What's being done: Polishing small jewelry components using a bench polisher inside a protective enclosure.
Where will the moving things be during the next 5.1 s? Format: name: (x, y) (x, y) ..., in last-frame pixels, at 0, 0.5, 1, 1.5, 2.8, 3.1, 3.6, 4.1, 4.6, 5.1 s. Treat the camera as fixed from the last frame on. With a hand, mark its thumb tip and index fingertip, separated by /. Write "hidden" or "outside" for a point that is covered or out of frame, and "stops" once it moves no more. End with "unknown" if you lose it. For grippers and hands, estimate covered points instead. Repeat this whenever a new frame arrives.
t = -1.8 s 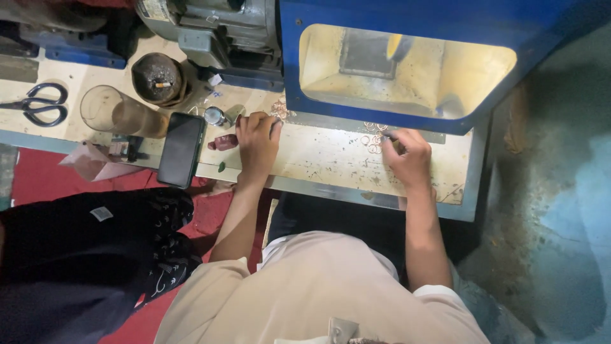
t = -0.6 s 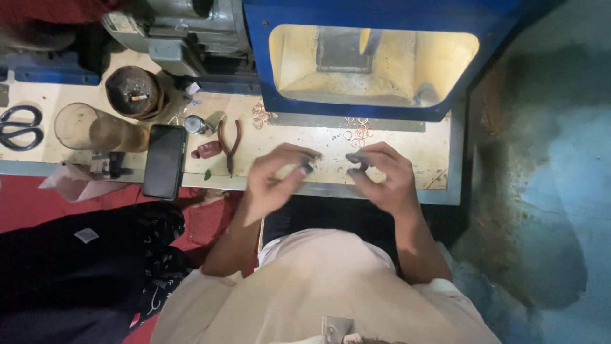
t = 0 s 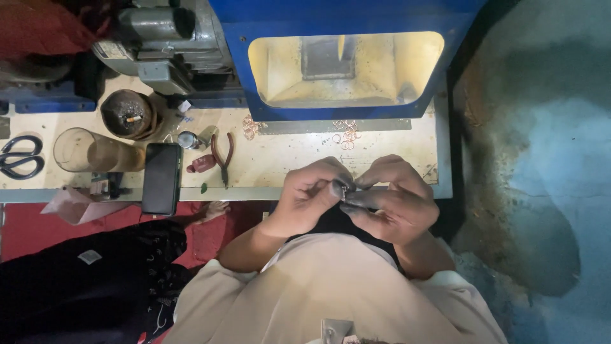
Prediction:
small metal ring: (344, 192) (347, 194) (351, 197) (350, 194) (342, 203) (342, 205) (343, 205) (344, 205) (344, 201) (343, 199)
left hand: (340, 185)/(351, 188) (344, 187)/(354, 191) (347, 189)/(354, 191) (345, 187)/(354, 191) (332, 209)/(337, 206) (333, 212)/(337, 208) (335, 214)/(338, 209) (335, 214)/(338, 209) (334, 207)/(342, 207) (328, 203)/(340, 207)

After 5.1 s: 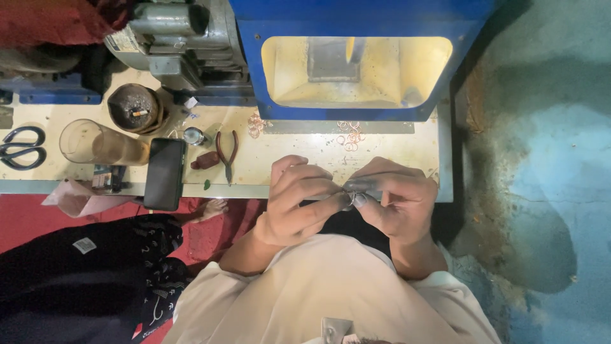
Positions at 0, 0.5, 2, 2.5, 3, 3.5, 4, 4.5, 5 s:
small metal ring: (351, 198) (348, 194) (345, 188) (347, 143) (348, 112) (348, 90) (344, 66) (349, 65) (345, 61)
left hand: (337, 201)/(348, 206) (332, 199)/(347, 204) (335, 189)/(345, 195) (299, 166)/(300, 161) (268, 128)/(263, 127) (344, 94)/(342, 84) (343, 63)/(344, 59) (348, 62)/(350, 58) (346, 59)/(347, 56)
right hand: (353, 190)/(355, 189) (351, 188)/(355, 189) (353, 179)/(349, 180) (345, 170)/(340, 165) (372, 125)/(374, 125) (355, 93)/(360, 86) (343, 70)/(347, 70) (350, 59)/(351, 67) (345, 61)/(348, 66)

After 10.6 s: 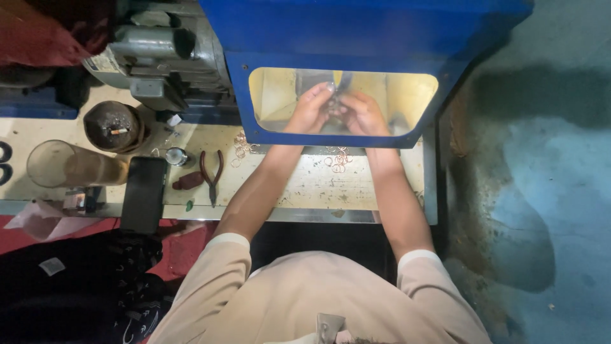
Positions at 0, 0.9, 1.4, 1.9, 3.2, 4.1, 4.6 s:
left hand: (336, 90)/(340, 86) (303, 75)/(301, 76) (307, 75)/(299, 73) (308, 75)/(305, 72) (338, 88)/(338, 83) (334, 85)/(337, 84) (339, 94)/(342, 93)
right hand: (336, 96)/(344, 98) (316, 73)/(338, 64) (346, 85)/(347, 81) (330, 87)/(337, 85) (339, 90)/(341, 95) (340, 91)/(343, 93) (341, 96)/(344, 95)

